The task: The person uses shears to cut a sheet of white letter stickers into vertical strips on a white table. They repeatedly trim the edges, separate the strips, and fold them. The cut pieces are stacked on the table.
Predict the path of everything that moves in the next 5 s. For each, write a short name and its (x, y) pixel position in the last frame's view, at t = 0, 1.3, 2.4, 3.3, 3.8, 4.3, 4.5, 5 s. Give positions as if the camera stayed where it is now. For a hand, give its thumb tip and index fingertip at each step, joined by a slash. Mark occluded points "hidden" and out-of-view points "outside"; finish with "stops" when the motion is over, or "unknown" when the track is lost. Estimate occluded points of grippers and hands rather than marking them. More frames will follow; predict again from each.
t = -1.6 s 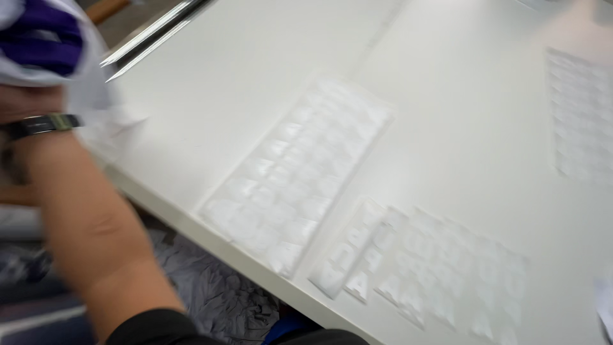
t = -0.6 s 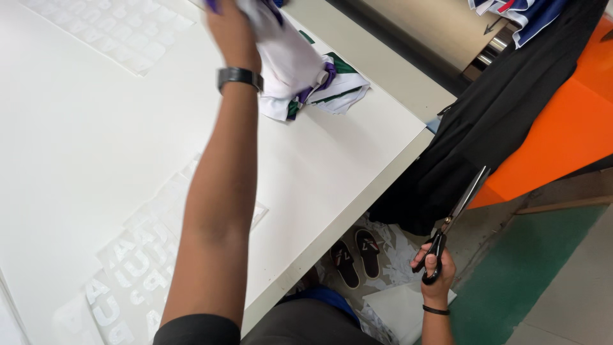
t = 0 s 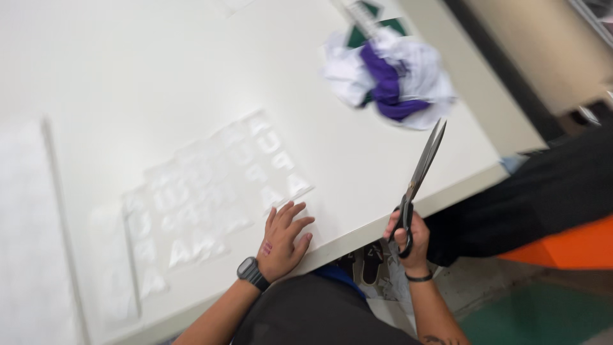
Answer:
black-handled shears: (411, 192) (361, 150) stops
bunch of letter sticker strips: (211, 196) (199, 197) (227, 202) (248, 217) (249, 221) (253, 229) (256, 231) (248, 215)
left hand: (310, 235)/(313, 218) (196, 228)/(160, 224) (251, 237)/(216, 223) (257, 247)/(228, 222) (258, 249)/(230, 234) (247, 253)/(232, 239) (238, 251)/(232, 239) (219, 225)/(219, 217)
right hand: (400, 233)/(393, 216) (326, 172)/(326, 151) (262, 206)/(255, 187) (288, 216)/(268, 181) (289, 221)/(276, 188) (290, 218)/(284, 197) (295, 214)/(290, 198) (290, 199)/(291, 189)

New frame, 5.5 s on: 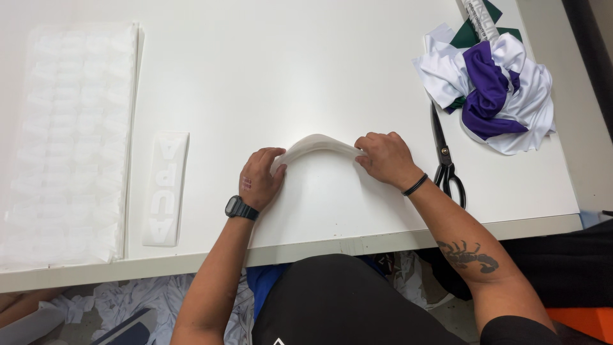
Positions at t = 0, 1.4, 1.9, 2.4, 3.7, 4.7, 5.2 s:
bunch of letter sticker strips: (318, 144) (331, 146) (333, 148) (333, 144) (336, 147) (310, 145) (300, 172)
left hand: (283, 164)/(282, 150) (302, 179)/(299, 160) (304, 185)/(299, 155) (304, 183)/(303, 160) (294, 174)/(300, 163) (324, 175)/(334, 180) (279, 138)/(294, 119)
right hand: (357, 158)/(360, 151) (399, 131)/(376, 115) (436, 158)/(412, 131) (389, 137)/(384, 101) (346, 165)/(361, 126) (355, 168)/(359, 167) (328, 220)/(327, 217)

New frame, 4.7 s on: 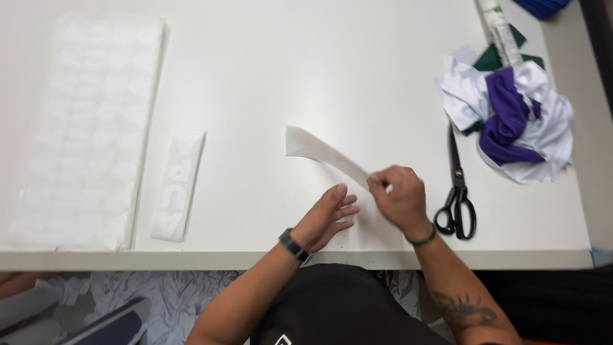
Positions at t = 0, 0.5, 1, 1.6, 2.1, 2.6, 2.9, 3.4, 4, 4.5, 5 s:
bunch of letter sticker strips: (328, 153) (314, 179) (329, 175) (333, 191) (319, 189) (210, 187) (168, 190) (167, 192) (165, 182) (171, 160) (171, 192)
left hand: (338, 184)/(346, 189) (298, 143)/(313, 125) (301, 143)/(353, 147) (319, 149)/(362, 159) (307, 161)/(344, 166) (205, 225)/(198, 219) (175, 227)/(158, 227) (175, 232)/(148, 228) (186, 215)/(154, 214) (191, 166)/(164, 159) (279, 241)/(266, 222)
right hand: (370, 180)/(374, 180) (340, 229)/(338, 226) (362, 173)/(372, 137) (342, 154)/(332, 136) (341, 133)/(343, 134) (212, 129)/(219, 130) (152, 135)/(162, 134) (158, 140)/(167, 137) (169, 102)/(171, 101) (296, 185)/(295, 170) (400, 233)/(402, 228)

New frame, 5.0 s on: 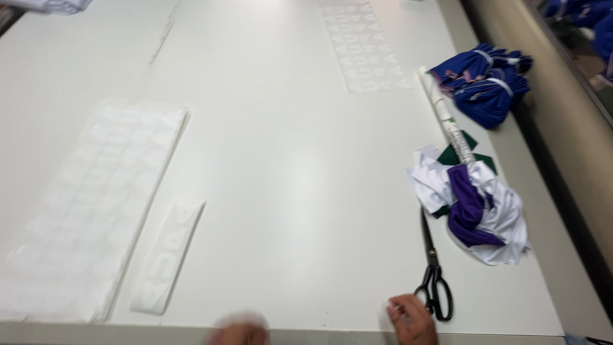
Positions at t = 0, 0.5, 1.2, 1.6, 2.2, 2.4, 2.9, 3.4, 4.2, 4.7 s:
black-handled shears: (432, 261) (432, 261) (432, 261) (432, 261) (432, 261) (432, 261) (432, 261) (432, 261) (432, 261) (445, 273)
sheet of white letter stickers: (96, 211) (96, 211) (96, 211) (96, 211) (103, 198) (92, 198) (97, 193) (116, 123) (361, 236) (352, 216)
left hand: (271, 306)/(259, 287) outside/(295, 335) outside outside (126, 212)/(126, 218) (123, 210)/(123, 215) (119, 202)/(118, 201) (203, 83)/(199, 94) (309, 293)/(306, 259) (293, 270)/(287, 240)
right hand: (386, 301)/(388, 296) (383, 307)/(385, 305) (385, 297)/(390, 295) (386, 290)/(394, 296) (383, 280)/(393, 288) (384, 282)/(392, 288) (392, 292)/(394, 296) (393, 297)/(394, 298) (422, 295)/(426, 292) (435, 310)/(451, 305)

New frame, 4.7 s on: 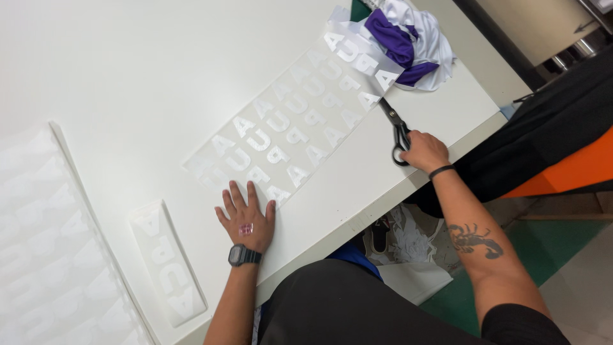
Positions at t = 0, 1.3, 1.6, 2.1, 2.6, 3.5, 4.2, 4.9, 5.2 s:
black-handled shears: (395, 121) (346, 240) (345, 237) (344, 236) (344, 237) (328, 219) (334, 220) (312, 200) (301, 190)
sheet of white letter stickers: (292, 123) (336, 120) (336, 120) (337, 119) (337, 117) (330, 110) stops
left hand: (272, 203)/(248, 183) (292, 211)/(266, 185) (291, 210)/(265, 185) (291, 210)/(265, 185) (299, 210)/(265, 187) (298, 205)/(265, 183) (299, 201)/(268, 178) stops
right hand: (400, 155)/(409, 143) (368, 265)/(377, 270) (365, 262)/(376, 266) (363, 262)/(374, 266) (360, 263)/(373, 267) (344, 241)/(357, 247) (350, 243)/(361, 248) (325, 218)/(338, 226) (313, 205)/(325, 215)

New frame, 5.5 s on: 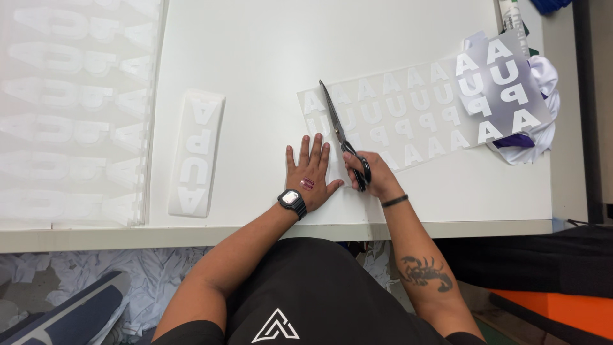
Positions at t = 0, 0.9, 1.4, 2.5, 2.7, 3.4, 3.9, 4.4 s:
black-handled shears: (341, 136) (383, 250) (378, 235) (370, 213) (368, 200) (349, 126) (416, 249) (396, 227)
sheet of white letter stickers: (421, 115) (414, 126) (416, 122) (416, 120) (418, 117) (417, 113) (423, 117) (416, 115)
single letter sticker strip: hidden hidden hidden hidden hidden (328, 129) (309, 135) (309, 135)
left hand: (341, 183)/(326, 144) (345, 184)/(325, 138) (344, 182)/(325, 137) (352, 184)/(330, 147) (352, 183)/(331, 146) (353, 184)/(332, 145) (368, 173)/(348, 134) (365, 174)/(344, 134)
right hand: (341, 151)/(345, 167) (395, 284)/(396, 293) (387, 267)/(390, 277) (377, 242)/(380, 253) (374, 228)/(379, 239) (352, 141)/(354, 156) (429, 281)/(424, 287) (407, 258)/(408, 267)

